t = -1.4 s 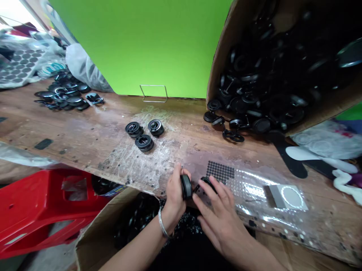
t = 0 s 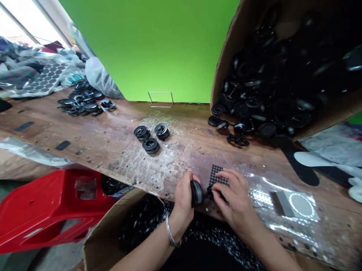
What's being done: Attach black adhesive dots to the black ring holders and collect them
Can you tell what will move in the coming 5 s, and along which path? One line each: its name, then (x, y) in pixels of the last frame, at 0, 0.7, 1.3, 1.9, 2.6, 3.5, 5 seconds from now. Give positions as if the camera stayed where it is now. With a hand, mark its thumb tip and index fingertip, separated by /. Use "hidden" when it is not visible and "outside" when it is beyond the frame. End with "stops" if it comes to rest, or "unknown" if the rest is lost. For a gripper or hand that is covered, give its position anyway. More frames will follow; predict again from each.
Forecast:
black folding ring holder: (200, 193) (177, 183) (180, 176) (179, 174) (167, 145) stops
black folding ring holder: (142, 133) (142, 133) (142, 133) (142, 133) (143, 134) (142, 146) (140, 142)
black folding ring holder: (162, 132) (162, 132) (162, 132) (162, 132) (161, 134) (157, 140) (155, 138)
left hand: (192, 170)/(198, 185) (160, 164)/(171, 166) (177, 181)/(177, 164) (170, 177)/(176, 171) (140, 128)/(144, 129) (155, 137)/(155, 136) (195, 187)/(201, 182)
right hand: (219, 191)/(214, 190) (179, 171)/(172, 175) (169, 179)/(172, 159) (174, 168)/(175, 166) (161, 127)/(163, 125) unknown

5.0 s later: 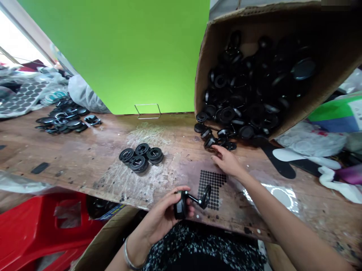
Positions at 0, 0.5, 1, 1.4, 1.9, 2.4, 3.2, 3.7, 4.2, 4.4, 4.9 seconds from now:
black folding ring holder: (189, 203) (202, 202) (199, 201) (197, 203) (191, 210) (196, 198) (190, 195) (188, 197) (191, 200) (194, 211) (187, 199)
left hand: (182, 195)/(188, 190) (193, 185)/(201, 193) (187, 179)/(198, 190) (188, 179)/(199, 191) (189, 182)/(198, 198) (185, 175)/(195, 188) (178, 175)/(188, 186) (176, 177)/(185, 189) (175, 181)/(190, 182) (184, 195)/(197, 208) (173, 173)/(184, 190)
right hand: (213, 156)/(210, 150) (230, 181)/(228, 184) (227, 180)/(226, 184) (207, 192)/(207, 196) (202, 206)/(195, 205) (227, 183)/(227, 184) (208, 194)/(207, 197) (201, 202)/(195, 199) (202, 204)/(203, 186) (206, 202)/(203, 194) (222, 185)/(221, 189)

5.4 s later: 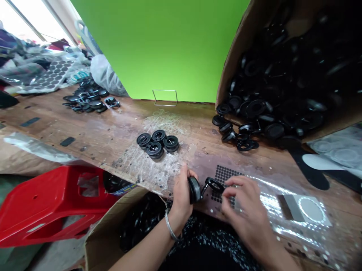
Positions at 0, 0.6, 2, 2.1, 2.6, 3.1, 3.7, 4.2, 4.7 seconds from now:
black folding ring holder: (201, 188) (196, 188) (197, 193) (193, 191) (177, 187) (173, 183) (171, 182) (165, 171) (159, 162)
left hand: (185, 164)/(196, 182) (184, 166)/(191, 182) (187, 168)/(193, 184) (184, 168)/(190, 183) (168, 165)/(178, 176) (178, 186)/(181, 171) (180, 187)/(179, 170) (181, 184)/(174, 163) (165, 167)/(154, 157)
right hand: (228, 194)/(226, 197) (212, 213)/(201, 199) (214, 191)/(208, 187) (214, 196)/(203, 186) (193, 173)/(184, 170) (169, 179)/(174, 173) (171, 164)/(170, 165) (167, 159)/(170, 159) (232, 155)/(228, 150)

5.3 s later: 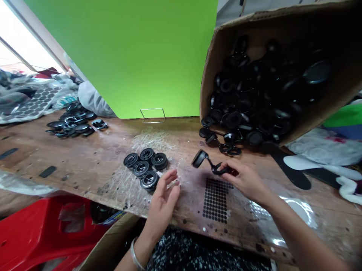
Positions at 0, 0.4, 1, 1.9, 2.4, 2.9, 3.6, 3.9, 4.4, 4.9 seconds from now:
black folding ring holder: (209, 163) (202, 190) (194, 205) (191, 210) (201, 206) (196, 201) (188, 201) (185, 208) (200, 215) (194, 208)
left hand: (175, 186)/(176, 174) (200, 187)/(195, 181) (185, 186)/(192, 192) (192, 191)/(196, 199) (187, 181)/(195, 193) (181, 182)/(189, 192) (175, 182)/(183, 192) (179, 184)/(186, 195) (181, 194)/(197, 194) (175, 181)/(191, 200)
right hand: (223, 174)/(220, 172) (238, 186)/(237, 187) (234, 189)/(235, 192) (205, 222)/(192, 208) (236, 183)/(234, 187) (227, 192)/(226, 195) (203, 220)/(195, 205) (197, 212)/(187, 197) (217, 206)/(215, 210) (235, 186)/(232, 188)

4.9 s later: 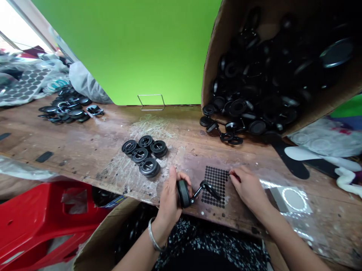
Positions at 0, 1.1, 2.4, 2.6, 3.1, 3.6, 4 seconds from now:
black folding ring holder: (193, 193) (185, 192) (192, 192) (190, 194) (178, 194) (173, 186) (175, 188)
left hand: (175, 167)/(190, 186) (170, 170)/(180, 186) (176, 170)/(185, 185) (176, 171)/(186, 187) (165, 174)/(171, 189) (170, 195)/(169, 178) (175, 193)/(176, 177)
right hand: (234, 174)/(230, 176) (194, 211)/(185, 203) (219, 184)/(218, 186) (205, 191)/(203, 192) (196, 207)/(186, 192) (170, 186)/(174, 187) (163, 194)/(167, 175)

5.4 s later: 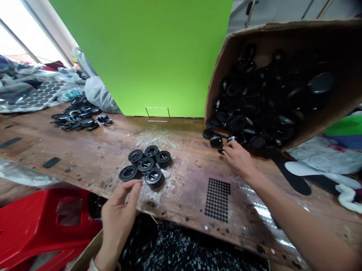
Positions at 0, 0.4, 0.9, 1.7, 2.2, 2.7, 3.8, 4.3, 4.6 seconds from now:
black folding ring holder: (222, 145) (204, 205) (200, 202) (197, 216) (189, 218) (201, 208) (192, 208) stops
left hand: (149, 186)/(148, 183) (197, 186)/(203, 186) (192, 186)/(195, 190) (192, 190)/(199, 204) (189, 192)/(195, 203) (194, 185)/(198, 198) (185, 189)/(186, 202) (179, 188)/(183, 198) (181, 187)/(186, 196)
right hand: (224, 151)/(221, 153) (230, 199)/(226, 198) (233, 191)/(231, 196) (205, 205)/(202, 210) (205, 230)/(192, 213) (233, 188)/(232, 191) (208, 205)/(203, 209) (209, 216)/(197, 210) (210, 208)/(208, 187)

